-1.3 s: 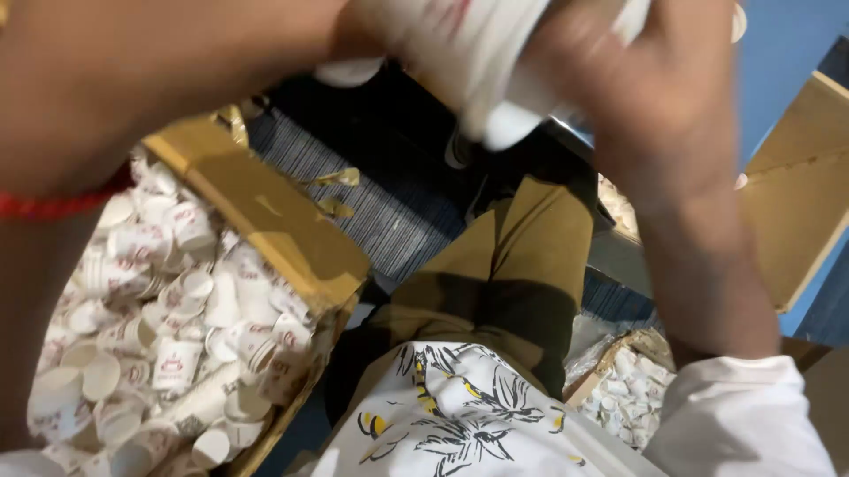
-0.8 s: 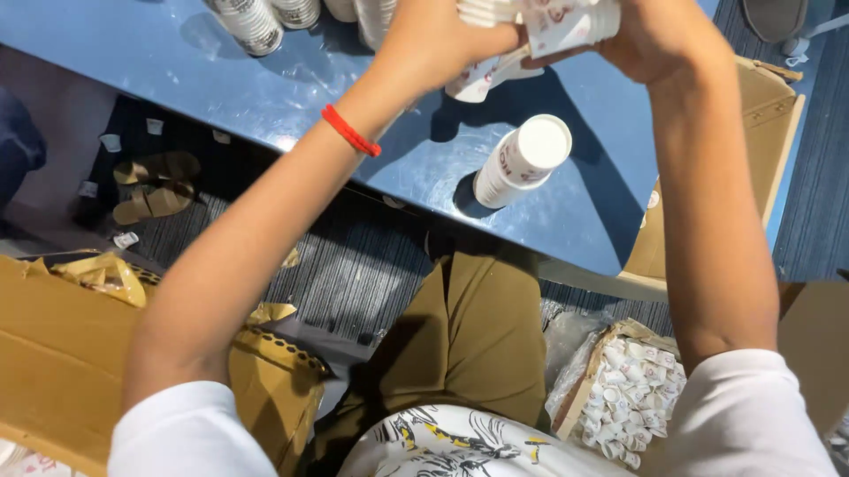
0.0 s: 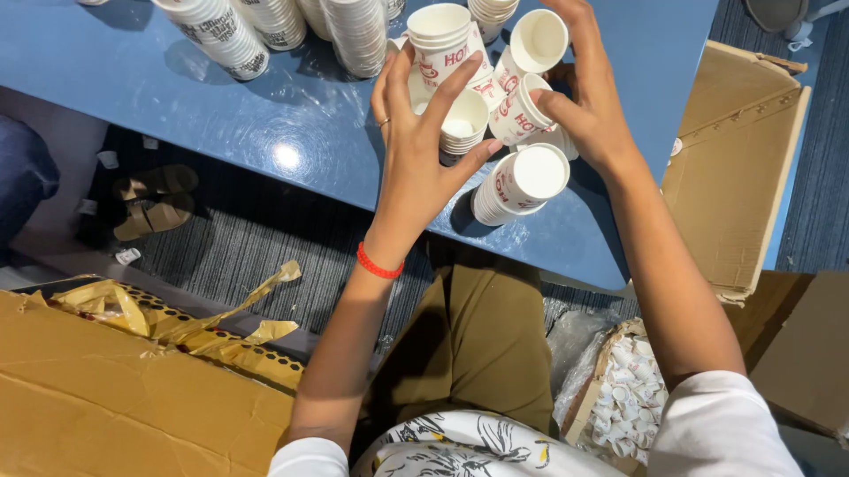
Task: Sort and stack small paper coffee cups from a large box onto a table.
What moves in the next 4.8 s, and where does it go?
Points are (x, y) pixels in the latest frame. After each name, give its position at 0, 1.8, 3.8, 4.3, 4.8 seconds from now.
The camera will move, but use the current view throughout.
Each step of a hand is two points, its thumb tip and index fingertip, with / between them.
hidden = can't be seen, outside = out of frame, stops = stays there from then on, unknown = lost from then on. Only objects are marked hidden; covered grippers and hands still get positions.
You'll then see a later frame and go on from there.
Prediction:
bunch of paper cups: (484, 82) (502, 122) stops
left hand: (503, 146)/(477, 68) outside unknown
right hand: (540, 102)/(547, 12) outside outside outside outside

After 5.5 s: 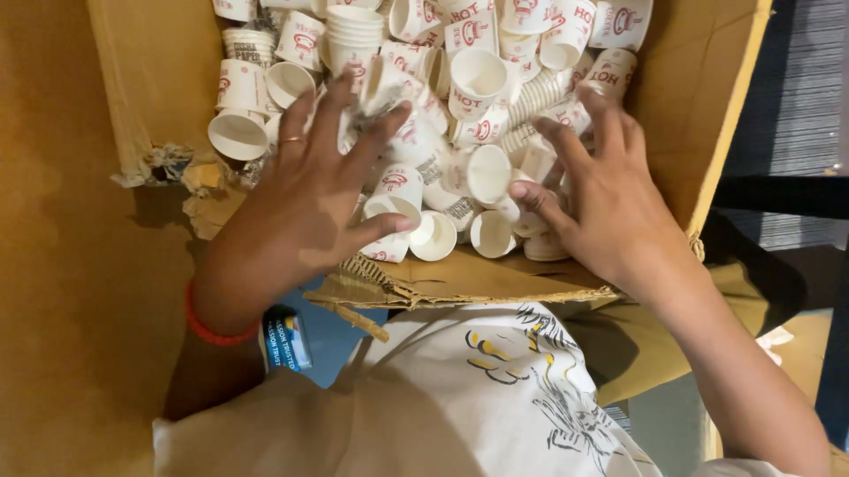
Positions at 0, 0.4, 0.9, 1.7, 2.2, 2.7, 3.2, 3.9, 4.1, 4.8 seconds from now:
small nested paper cups: hidden hidden (439, 212) (452, 100) (813, 151) (832, 130) outside stops
short stack of HOT cups: hidden hidden (492, 164) (627, 179) (835, 191) outside outside stops
open cardboard box of cups: outside outside outside outside outside outside outside (677, 395) (673, 394) (668, 386)
left hand: (408, 221)/(404, 109) (441, 275)/(469, 171) (436, 240)/(472, 171) (607, 134)/(645, 93) outside outside (707, 331)/(714, 344) (562, 358)/(576, 348) (553, 366)/(560, 350) (565, 369)/(557, 363)
right hand: (516, 189)/(541, 118) (502, 231)/(522, 128) (515, 211)/(535, 126) (720, 221)/(831, 173) outside outside (739, 426)/(755, 428) (599, 401)/(591, 397) (580, 389)/(573, 385) (563, 341)/(561, 348)

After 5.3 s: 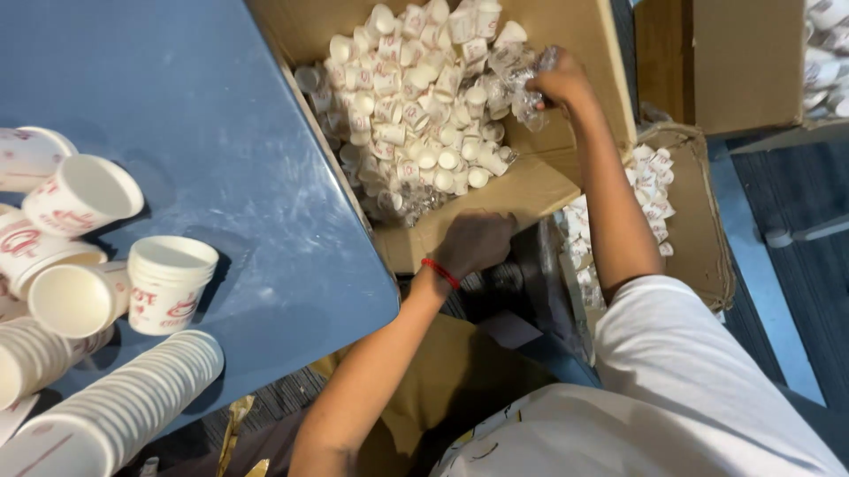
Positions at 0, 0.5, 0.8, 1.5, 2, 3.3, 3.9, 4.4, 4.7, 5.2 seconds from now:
tall stack of paper cups: (113, 411) (113, 411) (113, 411) (113, 411) (113, 411) (113, 411) (113, 411) (113, 411) (113, 411) (228, 458)
open cardboard box of cups: (444, 119) (452, 268) stops
bunch of clear plastic sleeves: (520, 82) (535, 154) (472, 319) outside outside stops
clear printed plastic sleeve: hidden hidden hidden hidden (117, 364) outside outside outside outside outside
left hand: (501, 244)/(499, 242) (485, 336)/(444, 285) outside/(415, 447) outside outside outside outside outside outside outside
right hand: (528, 84)/(537, 64) (546, 200)/(546, 183) (514, 294)/(521, 252) outside (104, 398)/(66, 335) outside outside outside outside outside

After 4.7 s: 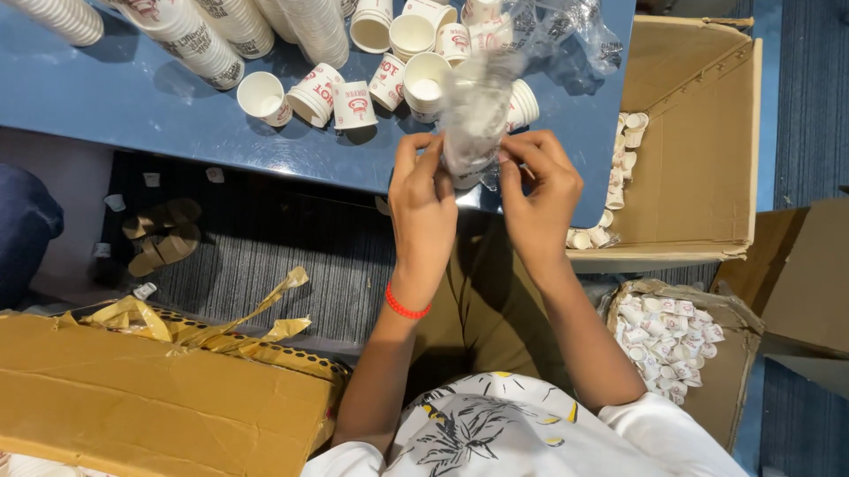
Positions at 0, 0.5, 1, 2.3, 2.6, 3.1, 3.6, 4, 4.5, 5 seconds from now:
tall stack of paper cups: (471, 139) (457, 198) (496, 198) (516, 210) (485, 199) (480, 186) (332, 195) (192, 123) (261, 77) (253, 63)
small nested paper cups: (264, 98) (264, 98) (264, 98) (264, 98) (264, 98) (264, 98) (264, 98) (267, 115) (339, 143) (353, 147)
short stack of HOT cups: (316, 95) (316, 95) (316, 95) (316, 95) (316, 95) (316, 95) (316, 95) (335, 109) (362, 127) (390, 147)
clear printed plastic sleeve: (478, 113) (453, 194) (491, 191) (511, 211) (482, 200) (485, 190) (342, 191) (194, 123) (262, 77) (253, 63)
left hand: (440, 175)/(446, 142) (471, 246)/(456, 212) (492, 283)/(486, 285) (535, 243)/(489, 228) (513, 218)/(502, 204) (415, 190)/(361, 147) (402, 204)/(337, 165) (261, 144)/(174, 143) (310, 124)/(254, 105) (373, 171)/(355, 158)
right hand: (508, 157)/(502, 140) (488, 247)/(497, 204) (520, 251)/(540, 258) (485, 255)/(510, 223) (509, 257)/(546, 206) (506, 222)/(580, 194) (383, 181)/(393, 136) (298, 153)/(272, 120) (361, 163)/(356, 147) (423, 183)/(414, 161)

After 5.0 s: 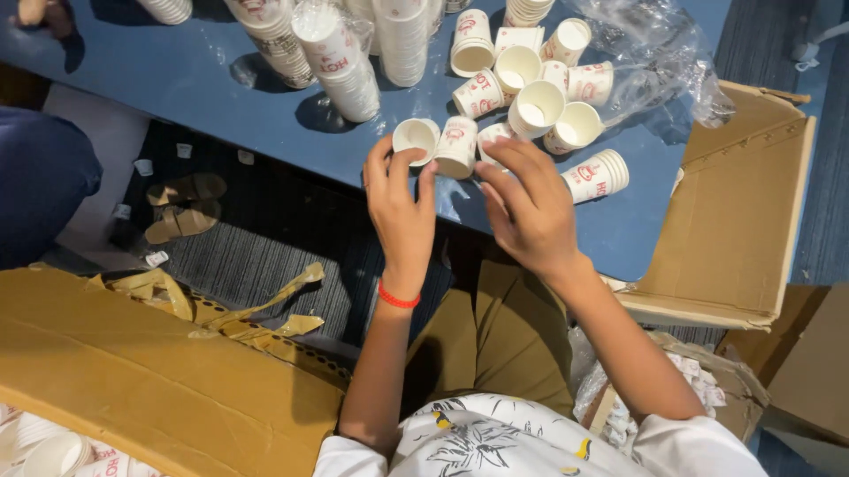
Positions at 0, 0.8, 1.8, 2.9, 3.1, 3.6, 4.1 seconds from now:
small nested paper cups: (415, 140) (441, 174) (450, 178) (461, 189) (492, 214) (472, 215) (439, 147)
short stack of HOT cups: (456, 146) (471, 196) (466, 203) (475, 220) (522, 247) (603, 188) (540, 149)
short stack of HOT cups: (594, 176) (562, 201) (545, 181) stops
stack of nested paper cups: (536, 110) (536, 110) (607, 99) (559, 172) (559, 172) hidden hidden
left hand: (432, 167)/(416, 152) (444, 189)/(440, 187) (457, 202)/(446, 177) (468, 212)/(456, 186) (506, 236)/(495, 218) (491, 230)/(451, 211) (464, 157)/(430, 128)
right hand: (485, 186)/(484, 164) (532, 213)/(580, 183) (616, 130)/(661, 66) (543, 249)/(614, 201) (533, 276)/(576, 243) (617, 215)/(644, 210) (555, 180)/(570, 177)

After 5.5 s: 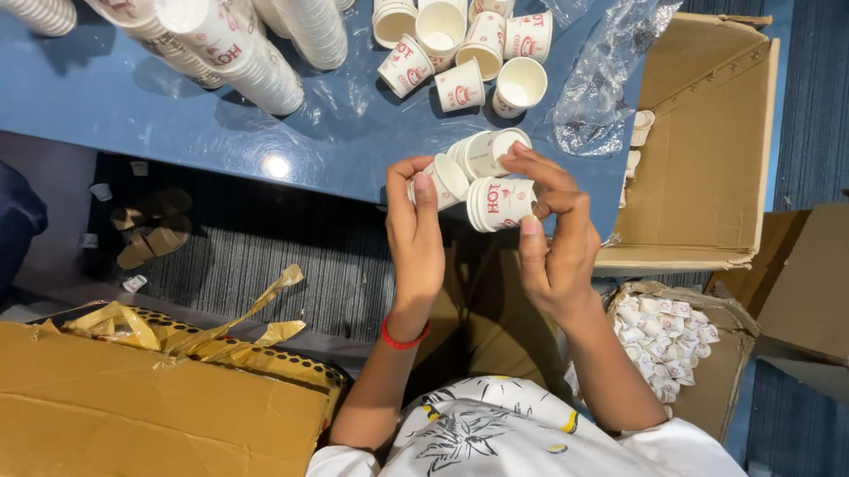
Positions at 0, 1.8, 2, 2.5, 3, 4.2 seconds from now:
short stack of HOT cups: (475, 159) (475, 159) (475, 159) (475, 159) (475, 159) (466, 176)
stack of nested paper cups: hidden outside outside (576, 149) (462, 161) (469, 156)
single paper cup: hidden hidden hidden (391, 114) (370, 152) (535, 163)
left hand: (418, 177)/(427, 164) (473, 58)/(445, 19) (453, 89)/(432, 45) (417, 140)/(390, 101) (368, 172)/(341, 149) (507, 191)/(459, 134)
right hand: (529, 208)/(538, 210) outside outside (621, 152)/(601, 140) (444, 192)/(458, 128) (541, 165)/(563, 158)

